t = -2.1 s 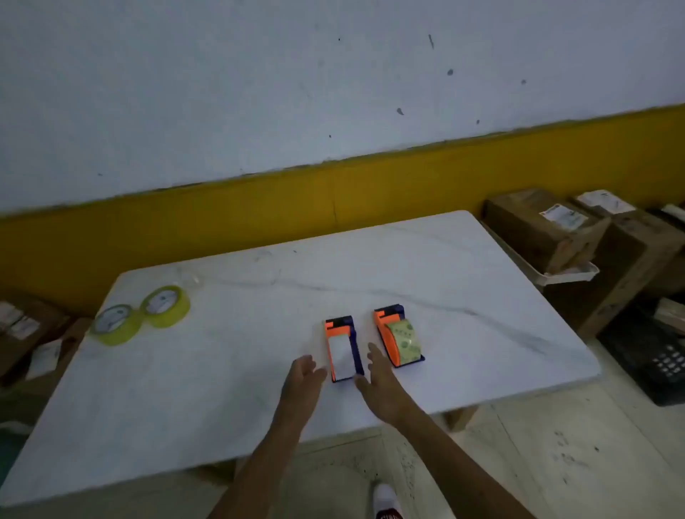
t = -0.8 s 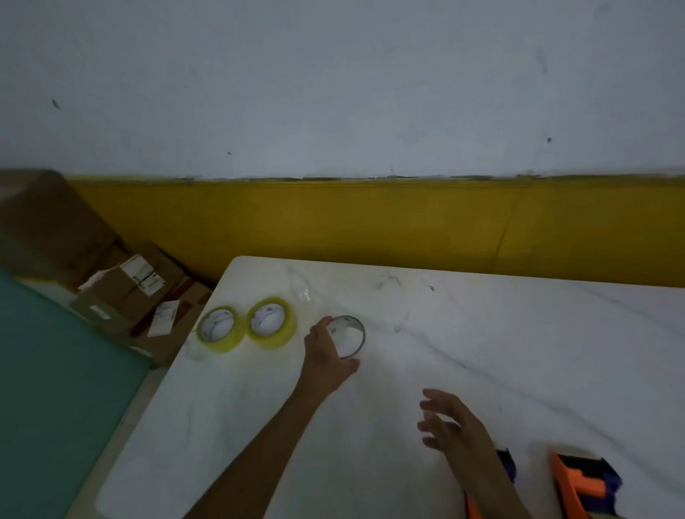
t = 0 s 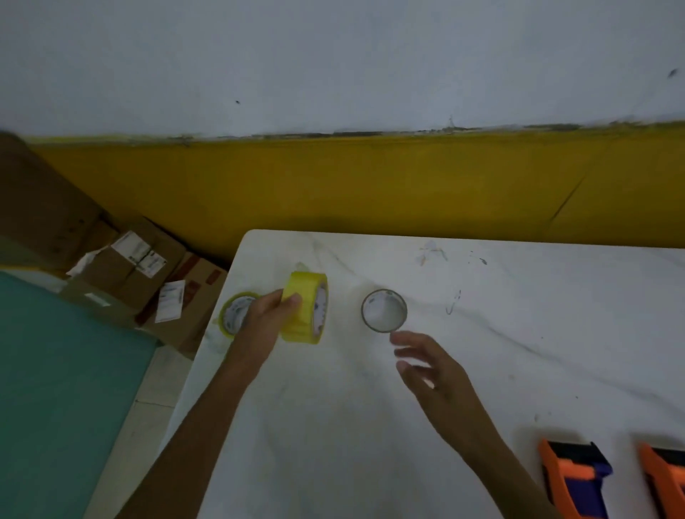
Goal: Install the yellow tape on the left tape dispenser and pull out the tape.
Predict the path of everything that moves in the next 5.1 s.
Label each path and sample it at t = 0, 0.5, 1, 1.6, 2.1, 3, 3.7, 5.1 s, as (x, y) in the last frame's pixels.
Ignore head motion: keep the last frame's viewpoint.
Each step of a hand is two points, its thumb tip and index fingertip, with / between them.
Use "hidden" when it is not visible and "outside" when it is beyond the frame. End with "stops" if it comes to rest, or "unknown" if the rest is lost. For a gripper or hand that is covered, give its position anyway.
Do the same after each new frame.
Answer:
yellow tape roll: (305, 307) (554, 430) outside outside outside outside outside outside
orange and blue tape dispenser: (575, 482) (575, 482) (575, 482) (581, 484) (573, 481) (599, 512) outside (604, 480)
left hand: (304, 297)/(309, 304) (573, 407)/(587, 408) outside/(570, 504) outside outside outside outside outside
right hand: (398, 361)/(392, 339) (586, 431)/(584, 390) outside outside/(626, 501) (620, 474)/outside (653, 465)/(644, 482) (659, 396)/(636, 390) (622, 467)/(574, 480)

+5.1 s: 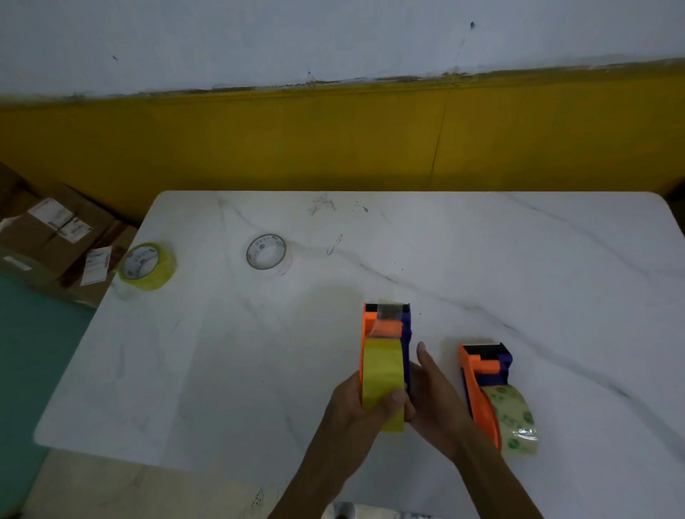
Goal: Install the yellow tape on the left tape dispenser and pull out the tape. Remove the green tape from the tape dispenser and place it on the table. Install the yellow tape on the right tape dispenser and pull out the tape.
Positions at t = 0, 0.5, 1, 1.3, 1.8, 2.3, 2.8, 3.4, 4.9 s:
green patterned tape roll: (512, 419) (512, 419) (512, 419) (512, 419) (510, 423) (603, 391) (397, 313) (216, 262) (249, 295)
yellow tape roll: (383, 381) (387, 391) (385, 402) stops
yellow tape roll: (147, 265) (147, 265) (147, 265) (147, 265) (147, 265) (147, 265) (147, 265) (147, 265) (516, 355)
orange and blue tape dispenser: (386, 353) (388, 369) (399, 381) stops
orange and blue tape dispenser: (486, 388) (486, 388) (493, 423) (525, 424) (515, 411) (496, 413) stops
left hand: (404, 392)/(411, 398) (405, 386)/(405, 387) (368, 370)/(346, 372) (522, 407)/(484, 357) (505, 402)/(513, 409) (516, 398)/(481, 381) (418, 349)/(389, 303) (220, 277)/(189, 250) (532, 452)/(521, 417)
right hand: (411, 347)/(374, 360) (404, 397)/(405, 413) (478, 377)/(472, 355) (554, 423)/(573, 377) (533, 428)/(532, 420) (631, 402)/(630, 399) (437, 301)/(418, 299) (219, 267)/(216, 256) (588, 393)/(573, 391)

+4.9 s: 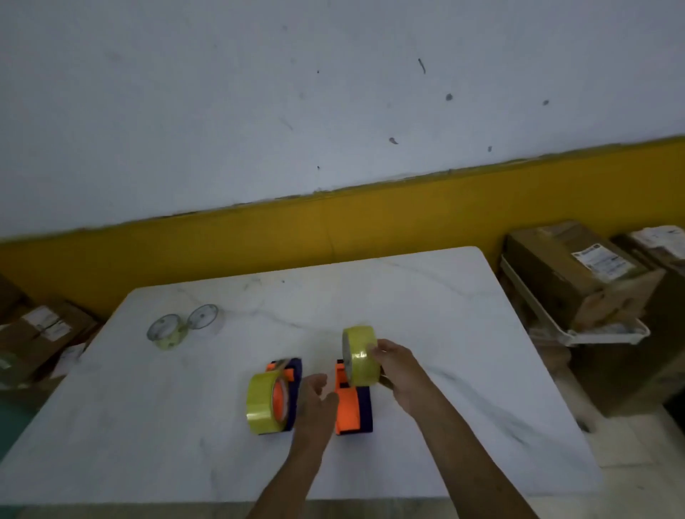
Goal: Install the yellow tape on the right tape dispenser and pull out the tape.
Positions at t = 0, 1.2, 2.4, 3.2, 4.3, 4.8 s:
yellow tape roll: (361, 355) (346, 422) (334, 420) (334, 449) (331, 392) (337, 391)
orange and blue tape dispenser: (353, 402) (358, 413) (350, 419) (350, 432) (342, 371) (345, 376)
left hand: (338, 397)/(336, 378) (353, 410)/(352, 410) (347, 421)/(348, 415) (353, 454)/(350, 461) (339, 387)/(346, 384) (348, 362)/(353, 379)
right hand: (370, 353)/(361, 353) (358, 383)/(364, 372) (335, 344)/(337, 338) (363, 327)/(367, 325) (350, 360)/(335, 364) (352, 390)/(355, 407)

